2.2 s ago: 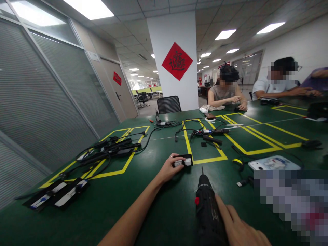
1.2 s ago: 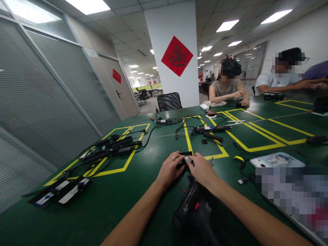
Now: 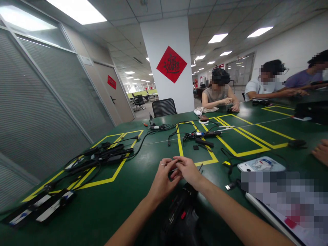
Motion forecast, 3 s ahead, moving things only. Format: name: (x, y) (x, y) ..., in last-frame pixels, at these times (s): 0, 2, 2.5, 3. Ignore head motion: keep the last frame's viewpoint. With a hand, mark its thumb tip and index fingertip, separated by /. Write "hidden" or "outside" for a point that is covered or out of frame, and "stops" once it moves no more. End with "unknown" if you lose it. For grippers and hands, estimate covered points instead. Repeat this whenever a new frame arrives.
black rectangular housing: (173, 172) hidden (61, 240) (61, 240)
right hand: (176, 164)/(174, 157) (176, 169)/(176, 171) stops

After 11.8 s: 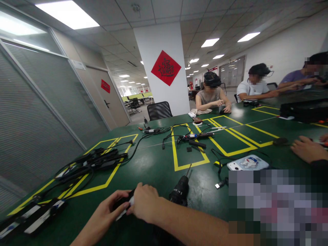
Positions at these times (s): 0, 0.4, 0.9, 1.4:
black cordless drill: (179, 194) (179, 194) (178, 200) (177, 206)
black rectangular housing: (124, 201) (160, 170) (162, 171) (165, 169)
white plastic part: (128, 206) (164, 172) (161, 173) (164, 172)
left hand: (126, 203)/(129, 196) (163, 174)/(165, 165) (160, 178)/(159, 163) (166, 172)/(167, 170)
right hand: (129, 216)/(138, 191) (164, 178)/(169, 167) unknown

